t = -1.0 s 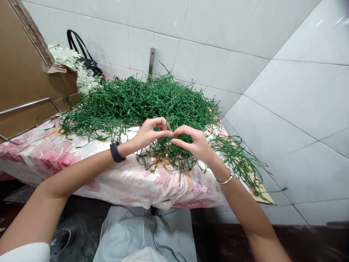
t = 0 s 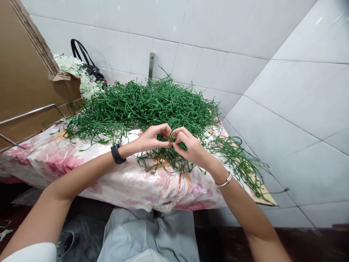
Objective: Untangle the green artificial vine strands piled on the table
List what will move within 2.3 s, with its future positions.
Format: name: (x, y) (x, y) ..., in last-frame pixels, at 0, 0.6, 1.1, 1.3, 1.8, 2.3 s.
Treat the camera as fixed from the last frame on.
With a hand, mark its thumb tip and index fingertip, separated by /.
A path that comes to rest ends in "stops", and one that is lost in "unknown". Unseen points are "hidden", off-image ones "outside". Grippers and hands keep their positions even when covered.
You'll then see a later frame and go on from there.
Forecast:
right hand: (176, 143)/(178, 146) (179, 143)/(172, 137) (177, 137)/(176, 143) (174, 140)/(174, 139) (177, 141)/(176, 142) (175, 139)/(173, 137)

